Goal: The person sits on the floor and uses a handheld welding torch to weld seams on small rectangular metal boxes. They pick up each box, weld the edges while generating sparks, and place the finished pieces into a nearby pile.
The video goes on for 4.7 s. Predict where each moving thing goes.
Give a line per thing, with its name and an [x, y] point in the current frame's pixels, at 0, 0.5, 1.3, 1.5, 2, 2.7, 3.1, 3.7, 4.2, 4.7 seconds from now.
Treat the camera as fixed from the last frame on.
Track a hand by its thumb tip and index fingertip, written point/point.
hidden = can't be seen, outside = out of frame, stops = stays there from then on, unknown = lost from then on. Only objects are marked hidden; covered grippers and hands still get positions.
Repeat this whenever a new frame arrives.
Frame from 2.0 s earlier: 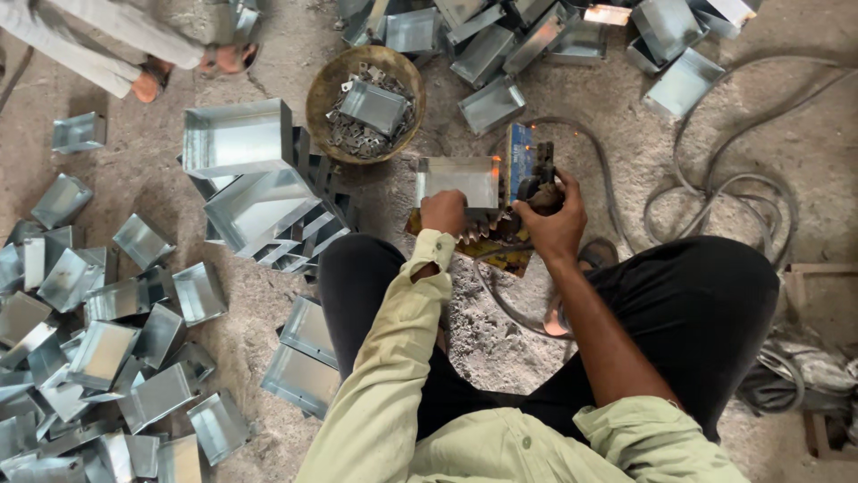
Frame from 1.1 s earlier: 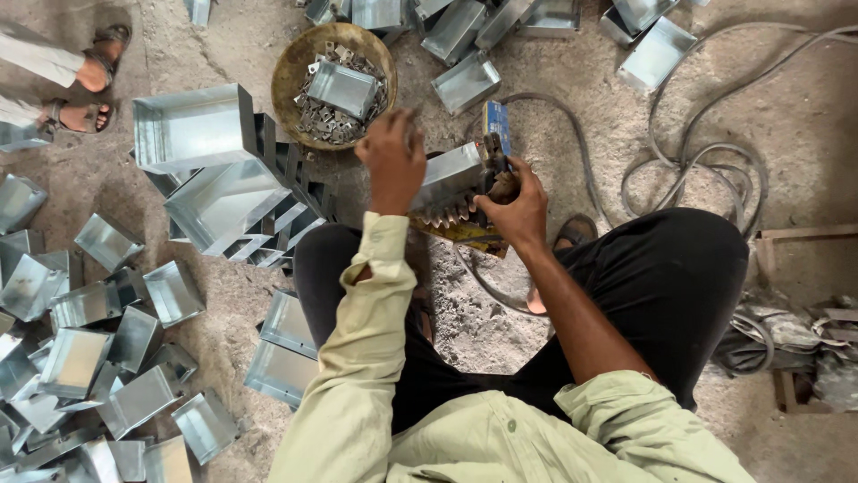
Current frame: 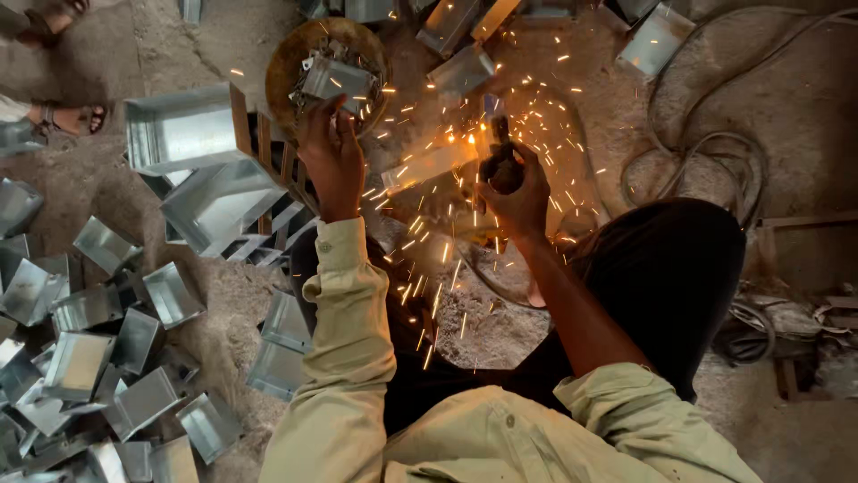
handheld welding torch: [501, 161] [503, 164] [487, 174] [485, 174] [492, 175] [498, 163] [507, 164] [520, 164] [518, 169] [536, 184]
rectangular metal box: [432, 168] [448, 166] [418, 145] [418, 146] [415, 143] [416, 147] [418, 152] outside hidden hidden
rectangular metal box: [186, 127] [186, 127] [186, 127] [186, 127] [186, 127] [186, 127] [186, 127] [186, 127] [181, 152] [165, 119]
left hand: [344, 115]/[345, 98] [440, 173]/[424, 148] [414, 144]/[424, 150] [414, 146]/[424, 151] [420, 147]/[430, 155] [415, 145]/[424, 147] [426, 144]/[430, 147] [108, 266]/[138, 230] [200, 198]/[188, 163] [193, 170]/[177, 143]
right hand: [478, 188]/[510, 151] [479, 187]/[515, 147] [467, 198]/[498, 157] [465, 199]/[496, 158] [468, 197]/[494, 160] [472, 185]/[506, 150] [483, 184]/[521, 153] [497, 178]/[536, 146] [495, 179]/[532, 153] [542, 173]/[524, 180]

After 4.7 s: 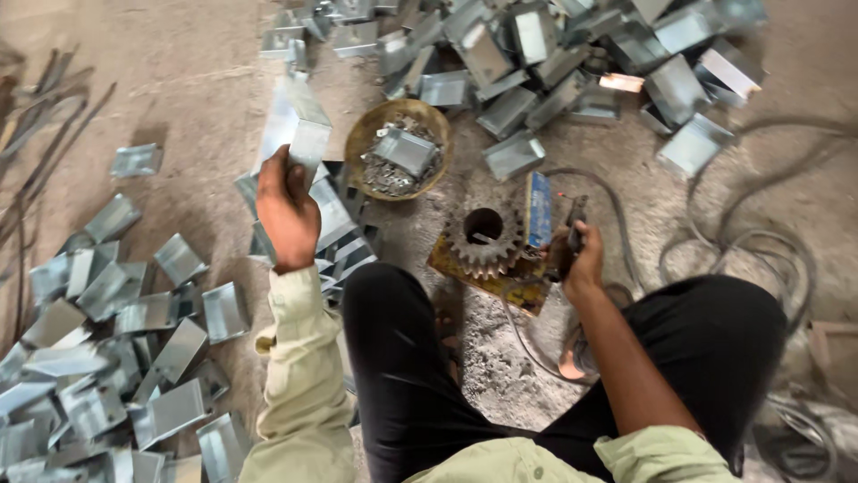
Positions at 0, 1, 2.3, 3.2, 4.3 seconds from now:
handheld welding torch: [572, 236] [535, 226] [543, 230] [548, 220] [552, 218]
rectangular metal box: [295, 130] [485, 211] [485, 211] [498, 209] [476, 193]
left hand: [299, 174]/[293, 151] [466, 169]/[464, 165] [444, 155]/[444, 149] [496, 217]/[483, 172] [483, 198]/[493, 213]
right hand: [578, 226]/[561, 232] [510, 247]/[543, 216] [511, 249]/[541, 218] [520, 236]/[565, 213] [524, 230]/[566, 213]

